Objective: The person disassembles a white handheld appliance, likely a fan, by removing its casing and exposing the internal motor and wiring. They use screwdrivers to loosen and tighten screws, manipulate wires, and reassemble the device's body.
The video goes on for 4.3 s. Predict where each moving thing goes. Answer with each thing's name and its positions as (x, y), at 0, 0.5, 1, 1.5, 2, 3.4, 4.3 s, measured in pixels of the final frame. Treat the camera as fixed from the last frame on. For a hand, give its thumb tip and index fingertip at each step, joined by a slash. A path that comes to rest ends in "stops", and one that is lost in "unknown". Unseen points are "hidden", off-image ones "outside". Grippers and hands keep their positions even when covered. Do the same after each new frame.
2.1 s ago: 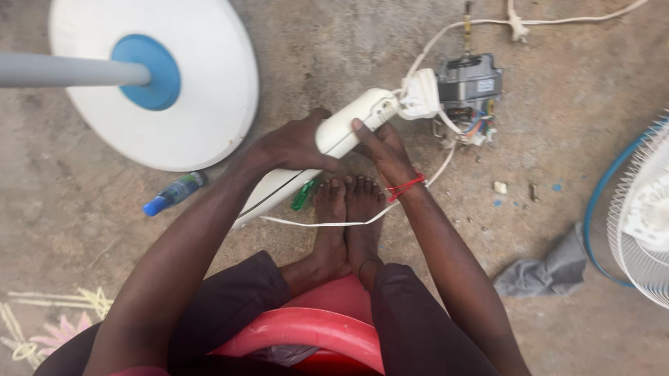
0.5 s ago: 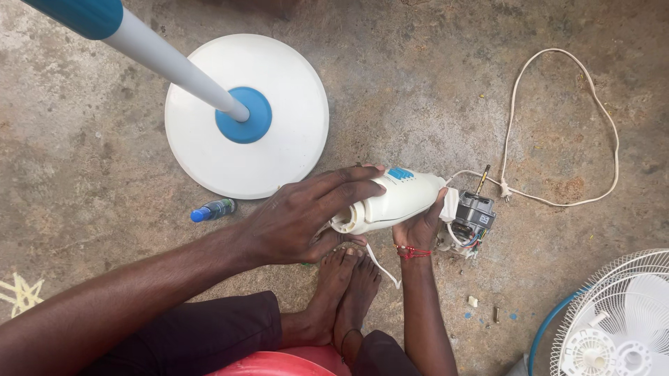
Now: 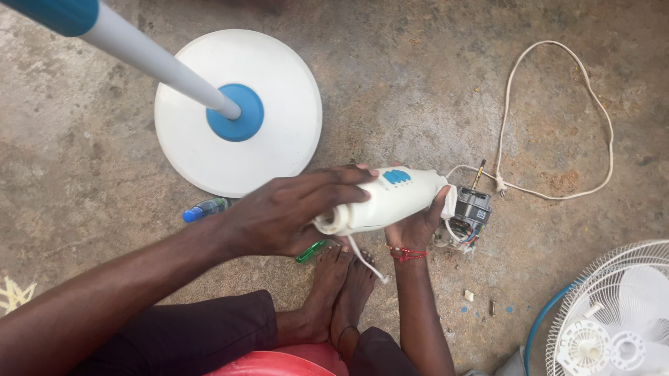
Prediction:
white fan control housing with blue buttons: (384, 198) (371, 199) (351, 205) (348, 234) (350, 248) (362, 255) (358, 252)
left hand: (347, 242)/(364, 199) (309, 242)/(321, 203) (290, 240)/(305, 190) (297, 270)/(305, 227) (352, 275)/(344, 229) (409, 242)/(389, 221) (411, 238)/(390, 223)
right hand: (448, 189)/(420, 166) (415, 189)/(398, 168) (414, 193)/(397, 181) (403, 215)/(389, 208) (430, 231)/(395, 213) (441, 185)/(410, 203) (439, 181)/(415, 194)

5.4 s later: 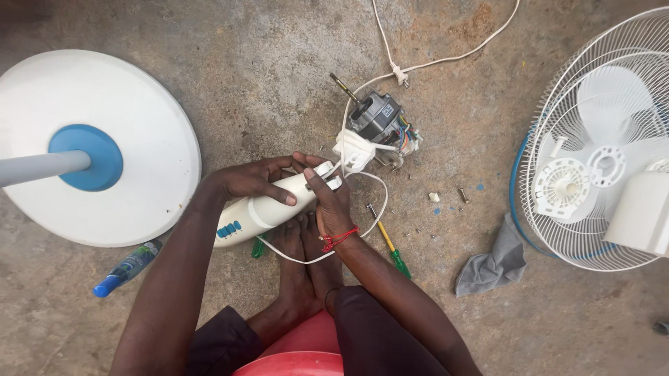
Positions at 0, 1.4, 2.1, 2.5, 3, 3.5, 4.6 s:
white fan control housing with blue buttons: (267, 209) (271, 187) (259, 192) (277, 217) (263, 240) (279, 254) (285, 197)
grey fan motor with wires and white bracket: (376, 118) (388, 121) (393, 128) (444, 88) (419, 111) (406, 128) (434, 104)
left hand: (294, 202)/(306, 174) (300, 192)/(322, 156) (284, 200)/(313, 159) (266, 257)/(305, 201) (255, 281)/(284, 225) (280, 297)/(308, 238) (302, 238)/(310, 184)
right hand: (309, 175)/(307, 159) (425, 130)/(398, 126) (397, 156)/(397, 138) (431, 151)/(415, 118) (410, 168)/(394, 146) (405, 180)/(382, 164) (388, 155)/(389, 142)

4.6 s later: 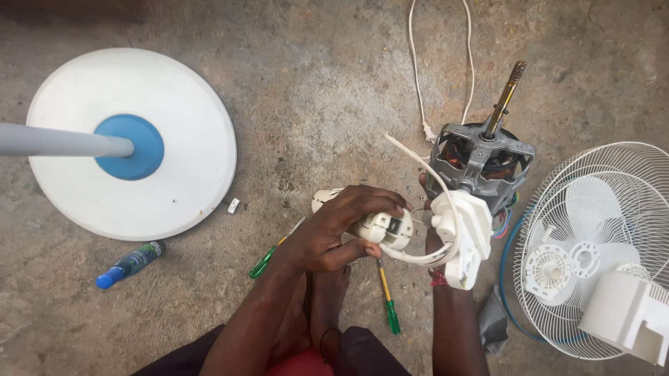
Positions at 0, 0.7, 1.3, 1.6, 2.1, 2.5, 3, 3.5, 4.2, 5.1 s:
white fan control housing with blue buttons: (371, 221) (369, 226) (388, 210) (388, 220) (375, 226) (378, 228) (374, 226) (375, 221) (285, 214) (277, 209)
grey fan motor with wires and white bracket: (478, 172) (474, 183) (462, 168) (468, 167) (454, 164) (455, 168) (453, 170) (456, 170) (441, 163) (425, 162)
left hand: (380, 259)/(395, 214) (374, 227)/(388, 225) (409, 256)/(422, 190) (398, 259)/(418, 206) (400, 281)/(410, 226) (396, 298)/(406, 225) (408, 282)/(406, 226) (417, 265)/(409, 214) (377, 214)/(357, 172) (309, 215)/(304, 172)
right hand: (438, 206)/(438, 196) (453, 213)/(450, 184) (451, 215)/(435, 186) (461, 218)/(444, 179) (447, 218)/(422, 183) (449, 213)/(429, 182) (456, 218)/(424, 186) (451, 221)/(434, 186) (435, 191)/(444, 177) (416, 187)/(442, 174)

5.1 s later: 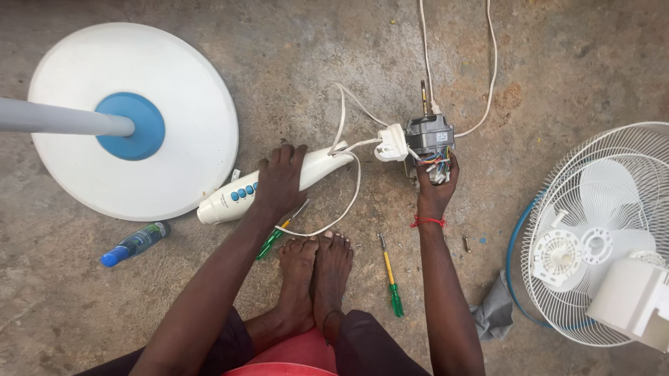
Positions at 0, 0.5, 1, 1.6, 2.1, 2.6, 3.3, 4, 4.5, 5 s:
white fan control housing with blue buttons: (274, 185) (270, 191) (257, 212) (254, 180) (297, 121) (307, 122) (309, 128) (264, 142) (270, 139) (307, 176)
grey fan motor with wires and white bracket: (430, 138) (421, 141) (406, 140) stops
left hand: (307, 191)/(302, 147) (264, 220)/(263, 173) (264, 234)/(264, 189) (222, 136)/(232, 155) (287, 175)/(249, 77) (273, 122)/(258, 94) (285, 142)/(271, 98) (253, 165)/(256, 97) (277, 184)/(282, 110) (263, 220)/(295, 120)
right hand: (419, 164)/(447, 150) (411, 169)/(444, 152) (304, 220)/(297, 171) (306, 194)/(306, 158) (314, 184)/(325, 136) (358, 169)/(339, 162) (351, 179)/(340, 164) (296, 206)/(314, 159) (297, 204)/(319, 160) (308, 207)/(328, 151)

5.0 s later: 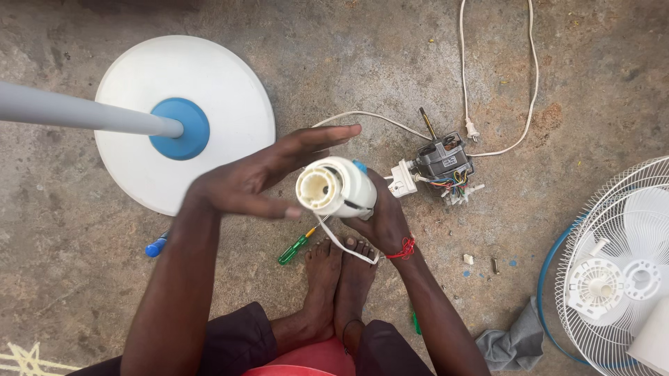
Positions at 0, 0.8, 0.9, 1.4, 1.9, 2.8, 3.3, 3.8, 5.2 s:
white fan control housing with blue buttons: (340, 188) (349, 208) (350, 213) (378, 159) (372, 155) (381, 154) (382, 160) (356, 221) (355, 193)
left hand: (301, 227)/(337, 135) (331, 264)/(348, 212) (337, 269)/(357, 221) (297, 192)/(324, 180) (348, 203)/(349, 198) (350, 205)/(351, 200) (343, 215)/(366, 219) (331, 184)/(352, 189) (369, 179)/(348, 162)
right hand: (339, 218)/(362, 165) (340, 224)/(365, 168) (341, 220)/(373, 160) (385, 157)/(381, 136) (381, 184)/(407, 156) (359, 193)/(357, 189) (355, 189)/(366, 171) (336, 260)/(356, 227) (358, 207)/(380, 174)

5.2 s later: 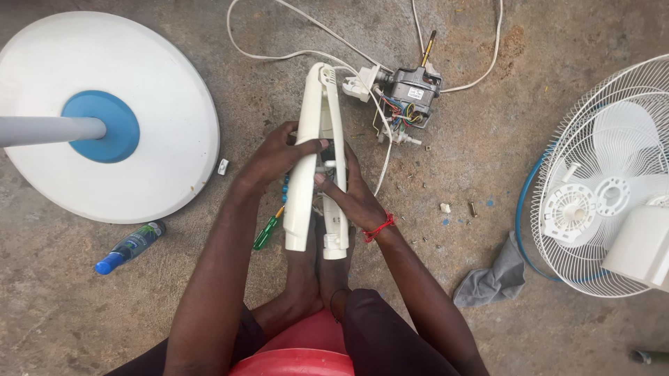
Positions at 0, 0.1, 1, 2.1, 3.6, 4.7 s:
white fan control housing with blue buttons: (314, 162) (313, 156) (316, 149) (317, 146) (320, 143) (321, 139)
left hand: (324, 145)/(303, 127) (323, 141)/(302, 125) (329, 142)/(300, 114) (325, 135)/(304, 114) (339, 140)/(299, 118) (344, 142)/(293, 116)
right hand: (317, 179)/(339, 137) (318, 177)/(340, 135) (322, 157)/(339, 118) (322, 154)/(331, 127) (333, 143)/(338, 120) (306, 201)/(322, 160)

